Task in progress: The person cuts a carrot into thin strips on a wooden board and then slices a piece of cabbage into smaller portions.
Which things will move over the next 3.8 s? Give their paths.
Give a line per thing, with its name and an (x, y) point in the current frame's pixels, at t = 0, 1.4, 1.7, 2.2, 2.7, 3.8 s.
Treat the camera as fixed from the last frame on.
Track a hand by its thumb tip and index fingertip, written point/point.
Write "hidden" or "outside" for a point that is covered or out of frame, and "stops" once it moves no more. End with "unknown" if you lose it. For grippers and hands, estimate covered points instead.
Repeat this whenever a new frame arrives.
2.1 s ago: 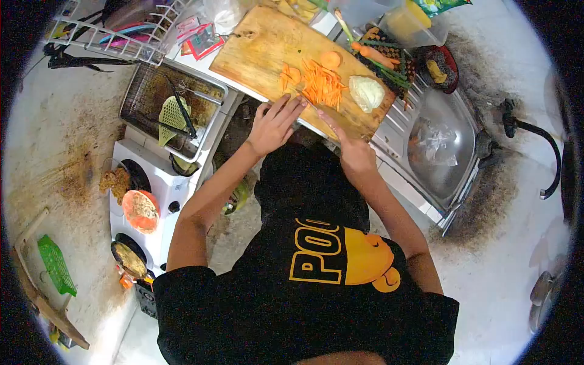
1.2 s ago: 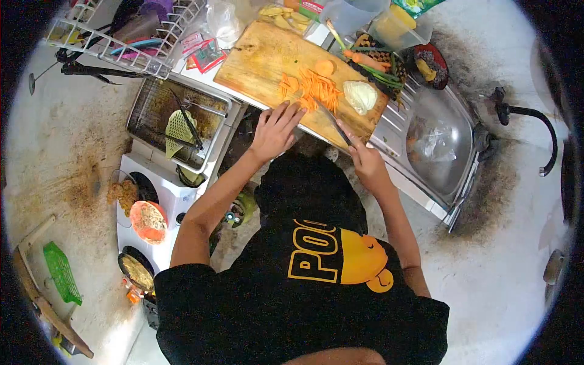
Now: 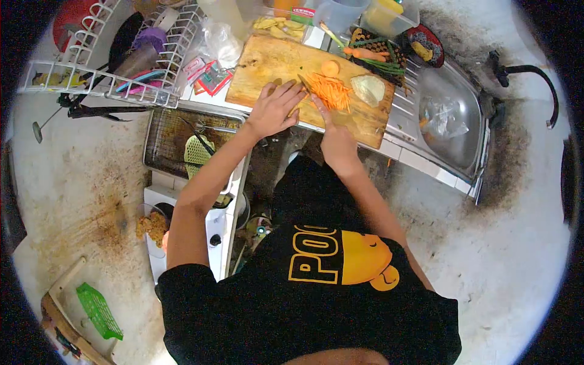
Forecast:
kitchen knife: (316, 100) (311, 103) (313, 93) (359, 97) (411, 120) (357, 122)
thick round carrot chunk: (330, 68) (330, 68) (330, 68) (330, 68) (332, 69) (302, 157)
left hand: (296, 113)/(305, 92) (289, 112)/(301, 94) (289, 113)/(301, 94) (336, 101)/(309, 75) (338, 75)/(332, 56) (297, 162)/(297, 153)
right hand: (332, 134)/(321, 98) (323, 135)/(314, 100) (324, 115)/(313, 85) (360, 120)/(364, 98) (408, 147)/(408, 124) (374, 133)/(369, 122)

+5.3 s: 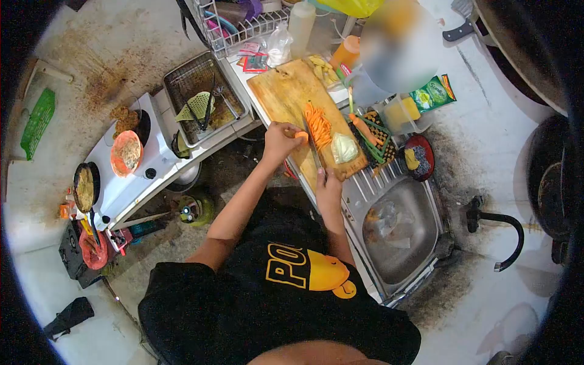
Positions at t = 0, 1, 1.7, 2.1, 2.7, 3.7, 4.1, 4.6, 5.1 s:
kitchen knife: (314, 151) (307, 131) (301, 120) (312, 148) (318, 166) (310, 145) (312, 139) (314, 147) (309, 156)
right hand: (322, 170)/(324, 169) (312, 150)/(315, 165) (304, 141)/(309, 156) (313, 166)/(316, 180) (324, 186)/(324, 197) (311, 163)/(313, 177) (316, 160)/(315, 174) (322, 171)/(319, 181) (314, 170)/(315, 179)

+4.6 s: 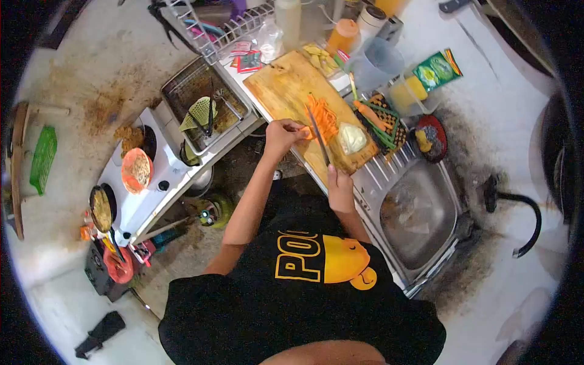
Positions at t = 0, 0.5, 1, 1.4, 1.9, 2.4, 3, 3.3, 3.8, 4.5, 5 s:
kitchen knife: (320, 141) (317, 151) (317, 149) (313, 136) (316, 139) (313, 137) (313, 137) (313, 136) (312, 135) (315, 128) (309, 129)
left hand: (306, 131)/(302, 130) (306, 132)/(302, 129) (307, 133)/(303, 129) (306, 131)/(300, 129) (342, 93)/(337, 62) (328, 83)/(322, 64) (328, 80)/(326, 64) (328, 80)/(327, 64) (328, 82)/(325, 68) (331, 77)/(329, 62) (304, 87)/(297, 72)
right hand: (332, 166)/(330, 176) (323, 165)/(326, 174) (321, 159)/(320, 174) (318, 150)/(316, 165) (318, 151)/(317, 167) (315, 148)/(317, 162) (320, 149)/(322, 161) (318, 150)/(320, 165) (316, 149)/(319, 164) (321, 141)/(323, 159) (314, 141)/(317, 158)

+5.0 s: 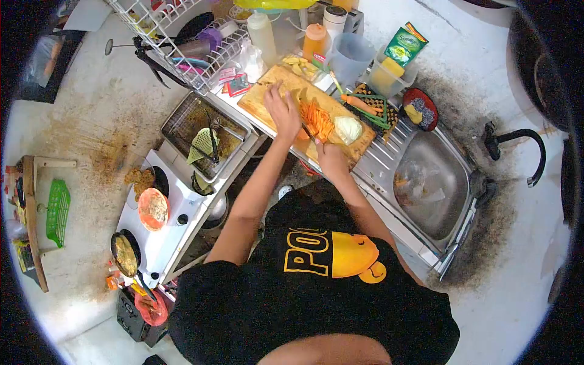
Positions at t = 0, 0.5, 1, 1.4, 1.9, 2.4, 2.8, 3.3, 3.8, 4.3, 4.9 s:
kitchen knife: (308, 130) (300, 126) (303, 131) (304, 132) (301, 132) (301, 122) (294, 127) (300, 136) (300, 136) (297, 125) (297, 130)
left hand: (292, 92)/(283, 82) (283, 109)/(269, 98) (280, 107)/(267, 98) (312, 80)/(304, 63) (300, 81)/(296, 70) (275, 131)/(270, 125) (296, 138)/(290, 135) (288, 97)/(276, 83) (304, 94)/(298, 80) (287, 141)/(283, 137) (296, 140)/(291, 138)
right hand: (315, 139)/(322, 156) (314, 140)/(321, 157) (313, 143)/(319, 160) (313, 141)/(319, 156) (308, 143)/(315, 159) (314, 136)/(321, 153) (307, 142)/(316, 158) (306, 143)/(312, 160) (303, 143)/(312, 160) (310, 142)/(316, 156) (306, 145)/(313, 159)

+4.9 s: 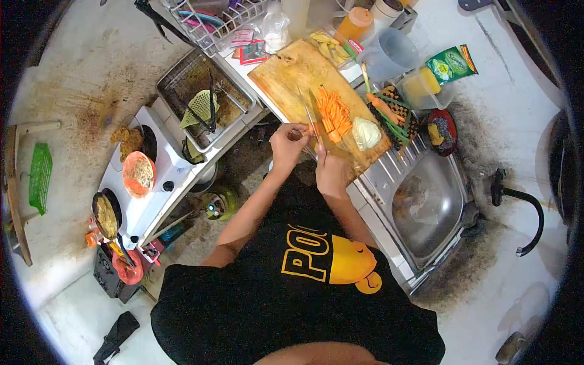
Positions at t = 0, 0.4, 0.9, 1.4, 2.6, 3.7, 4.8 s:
kitchen knife: (312, 123) (312, 125) (310, 125) (312, 135) (314, 129) stops
left hand: (309, 133)/(303, 129) (309, 133)/(303, 128) (308, 129)/(303, 123) (354, 102)/(364, 78) (347, 90)/(356, 69) (348, 95)/(359, 76) (349, 92)/(359, 71)
right hand: (319, 144)/(322, 158) (318, 147)/(321, 160) (316, 151)/(319, 163) (314, 150)/(315, 165) (314, 141)/(311, 162) (311, 138)/(307, 158) (311, 142)/(311, 153)

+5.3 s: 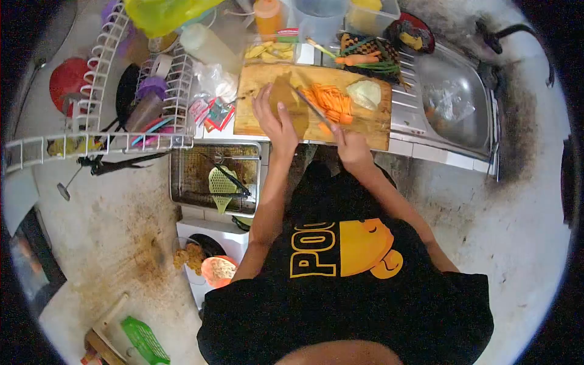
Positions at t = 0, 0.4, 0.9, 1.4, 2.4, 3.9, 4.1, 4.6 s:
kitchen knife: (318, 112) (348, 99) (346, 128) (358, 127) (338, 126) (327, 122) (333, 125) (335, 125)
left hand: (283, 102)/(271, 86) (326, 131)/(321, 113) (322, 124)/(314, 121) (330, 129)/(315, 126) (321, 130)/(311, 131) (321, 129)/(309, 133) (318, 134)/(303, 135) (328, 144)/(325, 130)
right hand: (331, 130)/(341, 142) (364, 121)/(365, 139) (373, 134)/(382, 147) (381, 131)/(392, 141) (364, 131)/(373, 134) (351, 125)/(363, 127) (358, 128)/(369, 131) (361, 129)/(373, 136)

